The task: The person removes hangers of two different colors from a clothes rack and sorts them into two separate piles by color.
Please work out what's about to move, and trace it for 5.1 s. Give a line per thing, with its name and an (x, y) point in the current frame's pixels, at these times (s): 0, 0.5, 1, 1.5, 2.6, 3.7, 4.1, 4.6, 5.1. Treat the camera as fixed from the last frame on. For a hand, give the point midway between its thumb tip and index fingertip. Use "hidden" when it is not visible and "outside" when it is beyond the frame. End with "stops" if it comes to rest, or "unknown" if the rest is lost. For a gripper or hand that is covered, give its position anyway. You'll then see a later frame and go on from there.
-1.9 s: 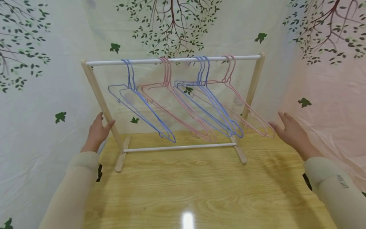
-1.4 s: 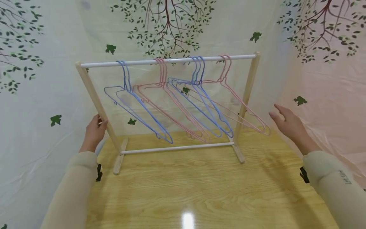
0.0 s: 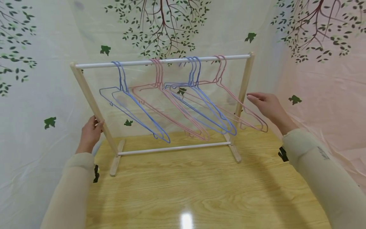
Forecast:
pink wire hanger with notched shoulders: (223, 97) (223, 97) (223, 97) (223, 97) (229, 93) (246, 100) (261, 104) (276, 107) (310, 104)
right hand: (248, 95) (238, 91) (233, 95) (233, 96) (238, 91) (259, 95) (276, 103) (293, 108) (324, 110)

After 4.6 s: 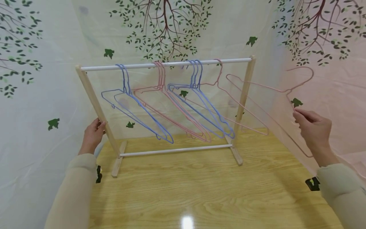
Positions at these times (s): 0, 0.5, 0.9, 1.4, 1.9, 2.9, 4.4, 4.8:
pink wire hanger with notched shoulders: (278, 109) (316, 108) (312, 117) (306, 129) (277, 151) (271, 169) stops
right hand: (295, 111) (325, 113) (324, 121) (315, 132) (283, 150) (279, 164) (283, 116) (275, 104)

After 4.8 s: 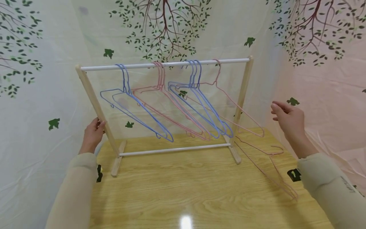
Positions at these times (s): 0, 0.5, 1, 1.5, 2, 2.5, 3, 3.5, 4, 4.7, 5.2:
blue wire hanger: (201, 103) (201, 103) (201, 103) (201, 103) (201, 103) (200, 103) (206, 99) (215, 104) (219, 112) (229, 129) (234, 142)
right hand: (272, 104) (249, 97) (226, 100) (214, 101) (211, 105) (213, 106) (221, 102) (233, 108) (239, 120) (249, 136) (256, 150)

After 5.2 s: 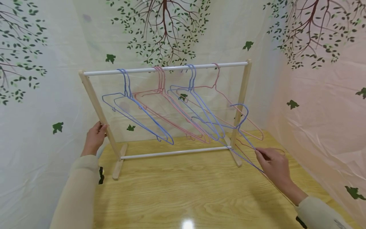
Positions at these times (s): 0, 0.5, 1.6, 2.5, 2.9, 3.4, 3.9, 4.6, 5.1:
blue wire hanger: (234, 144) (236, 157) (223, 189) (187, 195) (179, 193) (177, 192) stops
right hand: (256, 152) (261, 166) (245, 189) (206, 194) (199, 190) (198, 187) (204, 180) (231, 136) (241, 109)

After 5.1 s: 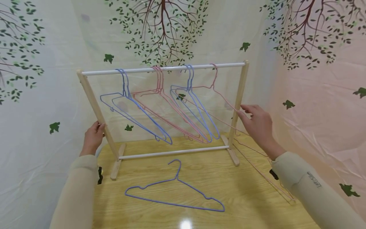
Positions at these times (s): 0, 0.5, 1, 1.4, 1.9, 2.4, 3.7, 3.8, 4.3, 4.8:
pink wire hanger with small hooks: (215, 104) (215, 104) (215, 104) (216, 104) (217, 103) (224, 102) (249, 119) (252, 121) (265, 130) (282, 137)
right hand: (239, 109) (237, 111) (237, 111) (237, 111) (237, 111) (246, 110) (274, 132) (277, 134) (289, 143) (308, 153)

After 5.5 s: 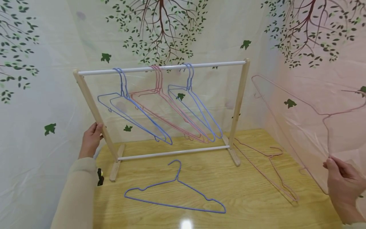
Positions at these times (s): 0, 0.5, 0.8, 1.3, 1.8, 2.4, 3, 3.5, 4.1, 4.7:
pink wire hanger with small hooks: (309, 132) (279, 149) (268, 157) (271, 169) (268, 171) (264, 175) stops
right hand: (330, 157) (302, 162) (287, 168) (289, 171) (287, 173) (271, 160) (244, 132) (218, 109) (208, 110) (207, 110)

